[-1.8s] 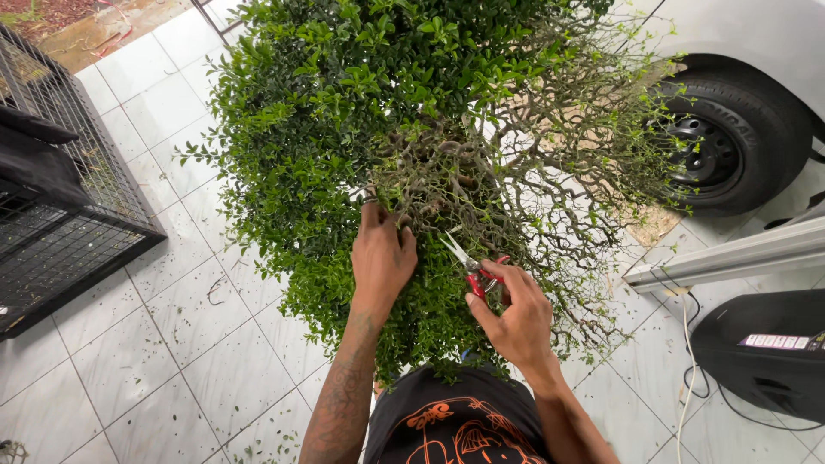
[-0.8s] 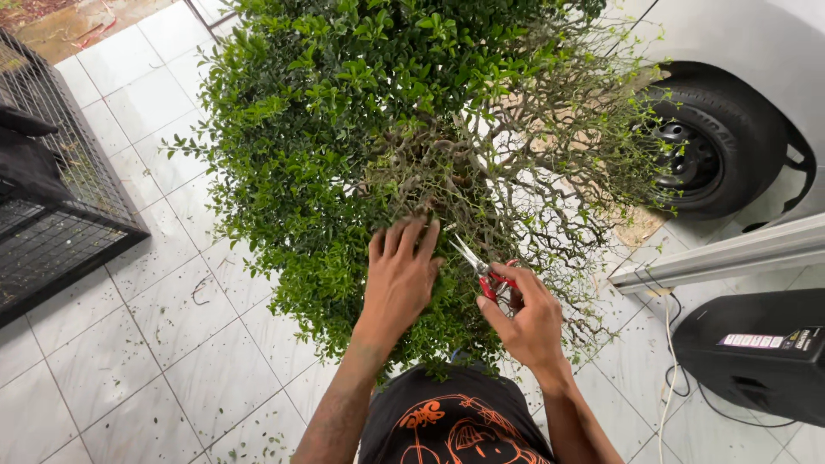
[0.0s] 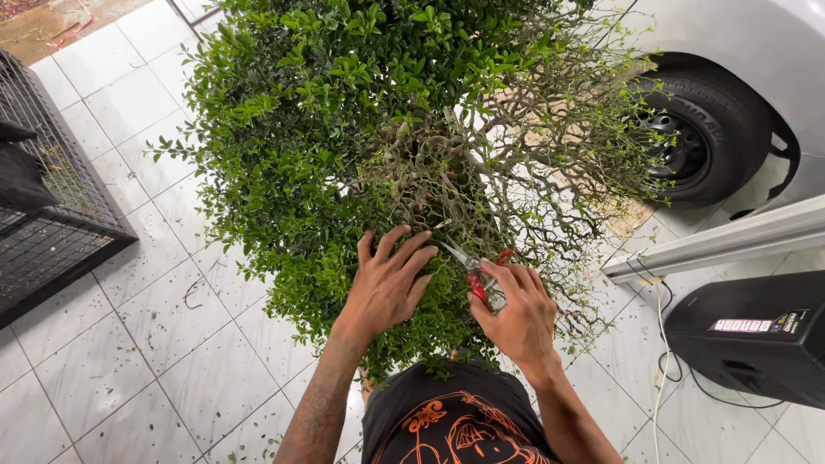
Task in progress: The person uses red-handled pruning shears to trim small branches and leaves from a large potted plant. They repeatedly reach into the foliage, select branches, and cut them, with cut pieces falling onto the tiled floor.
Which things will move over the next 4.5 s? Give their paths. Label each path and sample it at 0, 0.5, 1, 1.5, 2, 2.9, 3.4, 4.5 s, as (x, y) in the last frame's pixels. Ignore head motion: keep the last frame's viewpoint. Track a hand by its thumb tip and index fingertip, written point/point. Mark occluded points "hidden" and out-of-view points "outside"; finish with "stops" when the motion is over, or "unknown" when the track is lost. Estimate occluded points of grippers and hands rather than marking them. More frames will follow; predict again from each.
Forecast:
left hand: (429, 274)/(435, 250) (429, 271)/(432, 252) (440, 252)/(433, 253) (437, 254)/(432, 254) (436, 256)/(431, 240) (431, 263)/(423, 255) (434, 253)/(429, 246) (433, 245)/(435, 244)

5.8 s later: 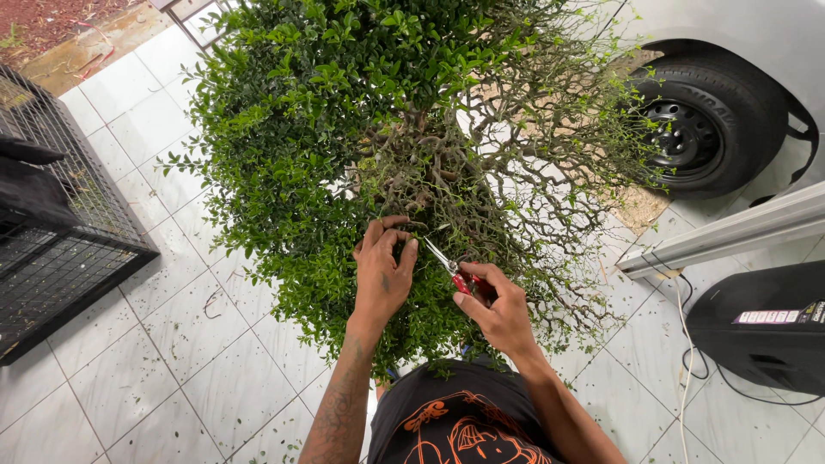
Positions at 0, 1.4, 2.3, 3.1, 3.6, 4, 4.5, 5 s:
red-handled pruning shears: (458, 273) (455, 270) (457, 264) (461, 271) (463, 267) (474, 265) (449, 261) (440, 254)
left hand: (413, 242)/(414, 246) (413, 244)/(413, 246) (410, 242)/(410, 242) (405, 247)/(407, 238) (401, 249)/(399, 226) (406, 257)/(412, 252) (393, 256)/(403, 247) (392, 252)/(402, 245)
right hand: (458, 295)/(463, 272) (455, 293)/(461, 268) (459, 290)/(466, 259) (459, 296)/(471, 267) (464, 298)/(472, 271) (471, 291)/(485, 261) (446, 285)/(457, 256) (440, 283)/(447, 253)

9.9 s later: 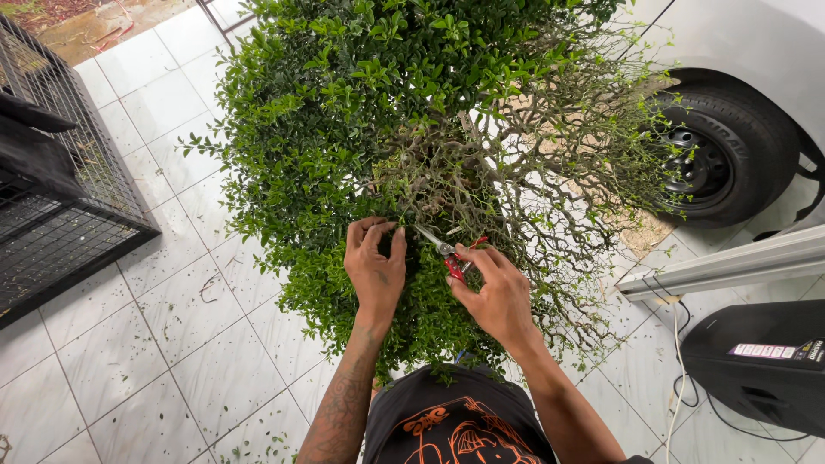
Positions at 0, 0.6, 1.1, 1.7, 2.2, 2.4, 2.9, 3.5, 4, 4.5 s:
red-handled pruning shears: (449, 253) (448, 252) (448, 254) (453, 249) (451, 243) (451, 234) (442, 221) (451, 242) (450, 228) (465, 261)
left hand: (397, 230)/(393, 226) (396, 232)/(394, 227) (397, 234)/(393, 228) (402, 246)/(408, 241) (403, 249)/(410, 245) (405, 252)/(410, 247) (404, 252)/(410, 247) (404, 249)/(410, 244) (404, 249)/(409, 244) (420, 234)/(411, 224)
right hand: (445, 282)/(456, 257) (448, 282)/(456, 254) (448, 280)/(455, 254) (455, 272)/(462, 247) (451, 262)/(458, 244) (448, 246)/(459, 233) (444, 232)/(457, 220) (459, 261)/(459, 235) (461, 248)/(458, 228) (465, 283)/(471, 260)

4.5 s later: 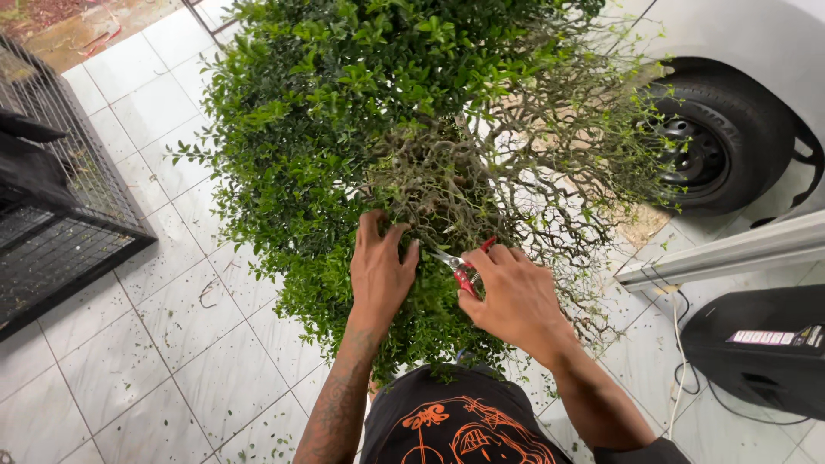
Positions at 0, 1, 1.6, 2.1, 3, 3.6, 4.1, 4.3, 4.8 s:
left hand: (413, 239)/(404, 229) (410, 239)/(406, 241) (394, 230)/(396, 225) (396, 226)/(397, 223) (395, 215)/(394, 220) (400, 224)/(398, 224) (419, 234)/(413, 229) (413, 231)/(410, 229) (406, 235)/(402, 231)
right hand: (459, 287)/(465, 264) (471, 290)/(474, 262) (461, 287)/(462, 257) (453, 275)/(454, 265) (464, 278)/(461, 259) (473, 282)/(477, 260) (467, 282)/(471, 263) (463, 277)/(466, 262) (454, 265)/(455, 256)

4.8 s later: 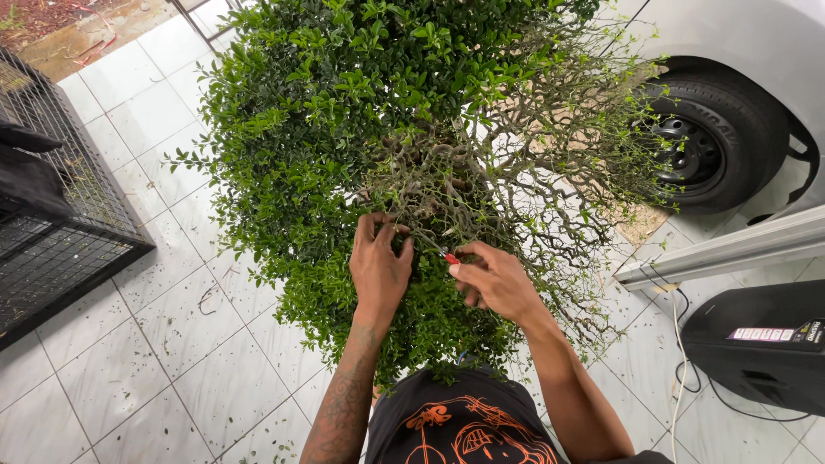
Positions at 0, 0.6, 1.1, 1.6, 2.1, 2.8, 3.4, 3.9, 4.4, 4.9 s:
red-handled pruning shears: (450, 258) (459, 262) (456, 260) (456, 258) (452, 257) (452, 259) (475, 261) (480, 272) (489, 282) (480, 260)
left hand: (406, 240)/(402, 236) (411, 235)/(410, 232) (415, 235)/(415, 233) (412, 238)/(410, 233) (410, 237)/(408, 234) (411, 237)/(408, 232) (421, 248)/(413, 241) (426, 244)/(421, 250) (418, 247)/(424, 246) (412, 238)/(415, 239)
right hand: (454, 269)/(455, 260) (466, 275)/(466, 263) (462, 277)/(464, 265) (463, 277)/(466, 260) (460, 275)/(461, 255) (462, 277)/(460, 260) (480, 279)/(476, 261) (485, 290)/(479, 269) (495, 301)/(489, 279) (485, 285)/(490, 252)

